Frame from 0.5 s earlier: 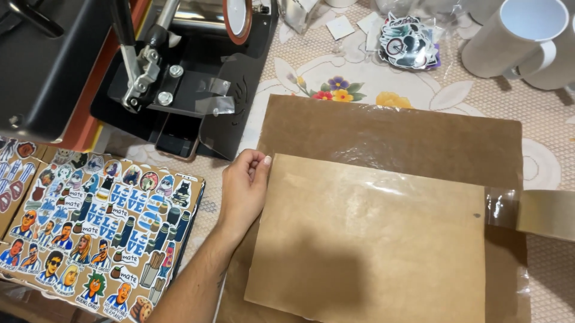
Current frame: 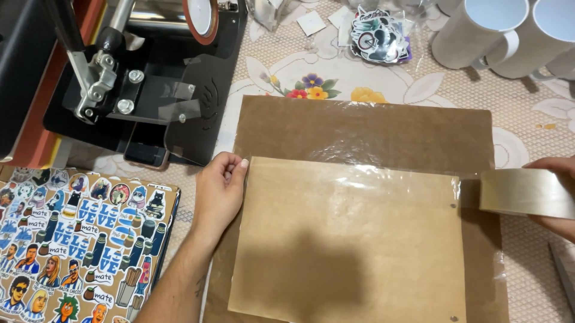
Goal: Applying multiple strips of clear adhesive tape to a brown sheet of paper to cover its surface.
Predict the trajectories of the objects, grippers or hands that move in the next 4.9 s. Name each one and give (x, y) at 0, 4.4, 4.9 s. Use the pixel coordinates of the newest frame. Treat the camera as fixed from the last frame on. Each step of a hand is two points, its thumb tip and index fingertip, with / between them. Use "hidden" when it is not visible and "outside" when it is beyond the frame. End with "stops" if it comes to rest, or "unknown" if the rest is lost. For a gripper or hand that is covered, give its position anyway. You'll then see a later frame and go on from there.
left hand: (243, 163)/(244, 170) (355, 218)/(344, 167) (309, 195)/(284, 154)

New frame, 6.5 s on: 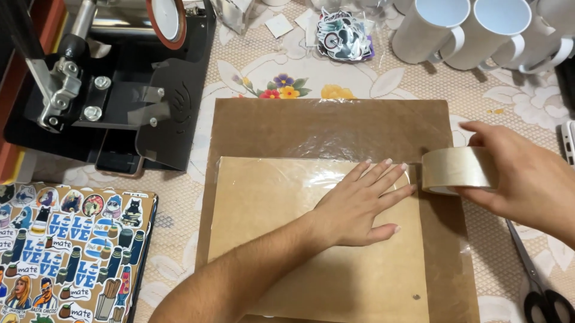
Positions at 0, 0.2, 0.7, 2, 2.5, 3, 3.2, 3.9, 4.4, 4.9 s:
roll of clear packing tape: (459, 170) (455, 170) (462, 172) (485, 176) (487, 176) (486, 177) (485, 177) (528, 131) (448, 0) outside
black-handled scissors: (534, 276) (534, 276) (534, 276) (543, 286) (485, 304) (448, 240) (448, 234) (482, 236) (511, 225) (511, 225)
left hand: (398, 228)/(411, 186) (401, 233)/(409, 192) (401, 237)/(417, 190) (488, 178)/(484, 172) (489, 177)/(488, 171) (490, 178)/(486, 172) (491, 178)/(485, 173) (501, 141)/(513, 118) (450, 9)/outside outside
right hand: (460, 192)/(463, 123) (472, 196)/(480, 136) (487, 196)/(492, 160) (544, 319)/(550, 278) (452, 319)/(459, 298) (421, 245)/(427, 257) (421, 237)/(427, 250) (446, 237)/(452, 229) (480, 237)/(499, 181) (406, 206)/(454, 166)

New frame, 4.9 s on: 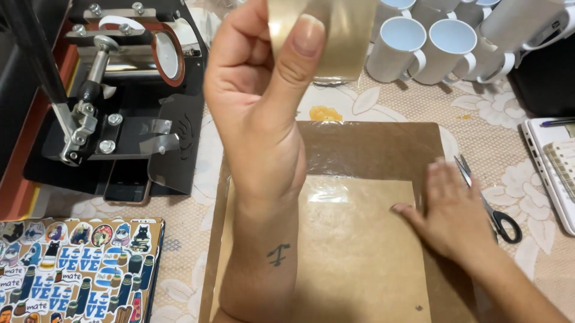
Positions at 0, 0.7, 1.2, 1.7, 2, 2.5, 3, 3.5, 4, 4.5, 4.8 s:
roll of clear packing tape: (322, 31) (263, 87) (371, 248) (387, 244) stops
left hand: (309, 32)/(296, 11) (221, 231)/(172, 170) (360, 301)/(359, 294) (308, 247)/(269, 201) (295, 229)/(247, 192) (292, 228)/(243, 193) (239, 189)/(224, 178) (233, 186)/(230, 186) (302, 238)/(292, 200) stops
right hand: (392, 204)/(430, 164) (306, 230)/(308, 179) (369, 193)/(360, 178) (230, 172)/(225, 170) (223, 174)/(220, 175) (220, 169)/(227, 174) (222, 175)/(227, 168) (234, 170)/(230, 157) (279, 179)/(261, 172) (265, 183)/(236, 179) (254, 185)/(223, 183)

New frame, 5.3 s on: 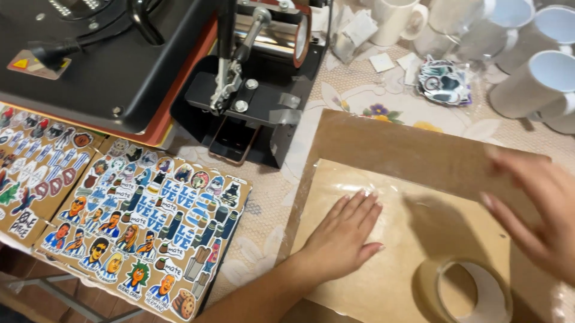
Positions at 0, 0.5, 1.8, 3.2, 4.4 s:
roll of clear packing tape: (465, 291) (451, 277) outside outside (470, 319)
left hand: (383, 245)/(381, 204) (386, 220)/(372, 172) outside outside outside
right hand: (487, 201)/(492, 153) outside/(468, 282) outside outside outside

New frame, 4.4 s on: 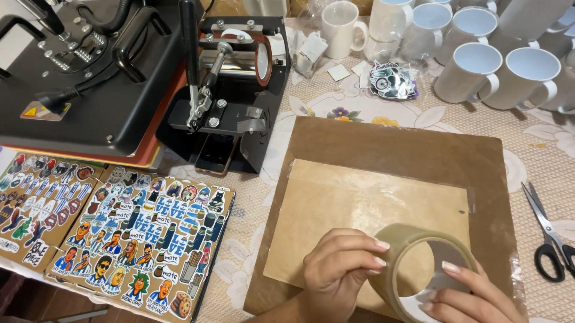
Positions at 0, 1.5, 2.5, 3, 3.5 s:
roll of clear packing tape: (424, 272) (394, 254) (496, 259) (546, 262) (530, 251)
left hand: (377, 266)/(380, 263) (336, 239)/(330, 227) (256, 203)/(255, 203) (278, 192)/(278, 193) (277, 183)/(278, 186)
right hand: (443, 309)/(422, 298) (392, 287)/(411, 237) unknown

